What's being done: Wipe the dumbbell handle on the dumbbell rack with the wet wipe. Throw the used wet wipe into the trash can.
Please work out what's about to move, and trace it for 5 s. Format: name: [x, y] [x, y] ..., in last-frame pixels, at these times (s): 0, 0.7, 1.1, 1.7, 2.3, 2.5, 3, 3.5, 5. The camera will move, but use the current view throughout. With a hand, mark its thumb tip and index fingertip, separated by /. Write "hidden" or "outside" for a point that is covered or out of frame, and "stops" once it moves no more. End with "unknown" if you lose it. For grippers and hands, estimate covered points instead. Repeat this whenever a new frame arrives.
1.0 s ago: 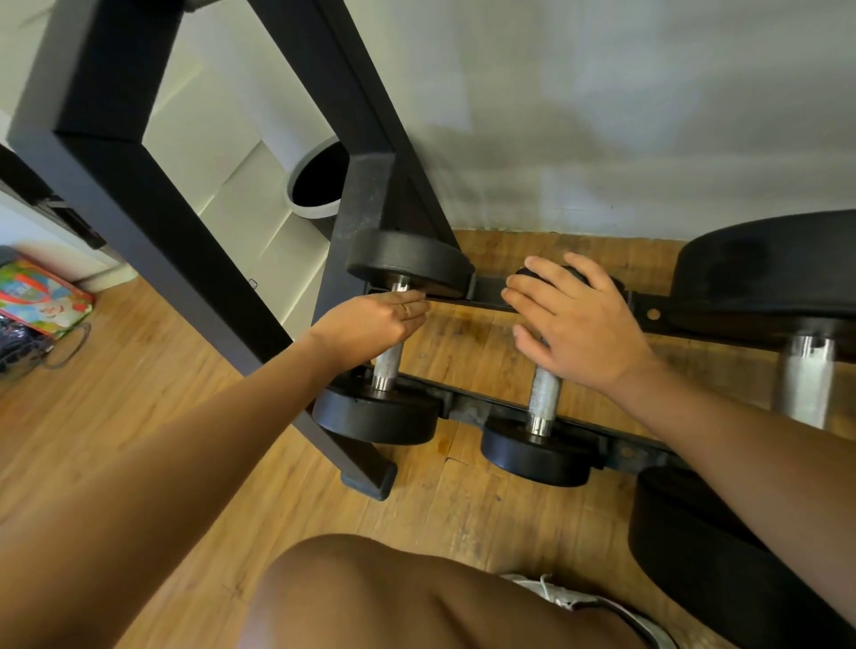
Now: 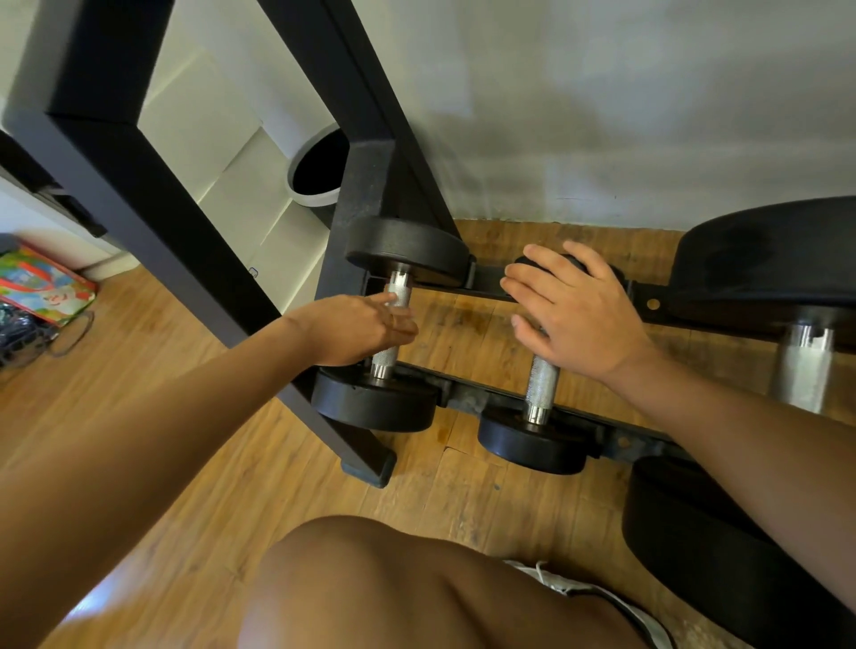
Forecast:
crumpled white wet wipe: [396, 308] [400, 355] [423, 396] [346, 402] hidden hidden hidden outside outside
left hand: [385, 332]/[419, 324] [392, 360]/[418, 347] [429, 400]/[438, 375] [357, 402]/[370, 374] unknown
right hand: [516, 304]/[512, 272] [530, 359]/[506, 322] [591, 422]/[565, 358] [576, 451]/[541, 389] unknown

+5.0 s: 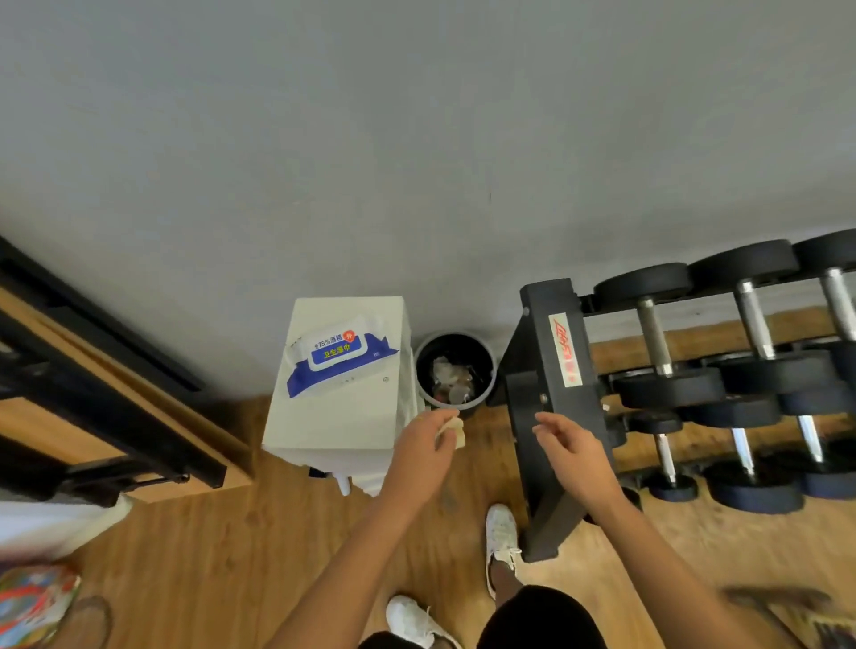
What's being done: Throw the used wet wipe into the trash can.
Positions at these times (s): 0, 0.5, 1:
crumpled white wet wipe: [455, 431] [467, 366] [455, 311]
left hand: [452, 422]/[456, 403] [465, 362]/[465, 348] [459, 324]/[451, 302]
right hand: [541, 426]/[536, 413] [532, 347]/[524, 333] [506, 320]/[502, 310]

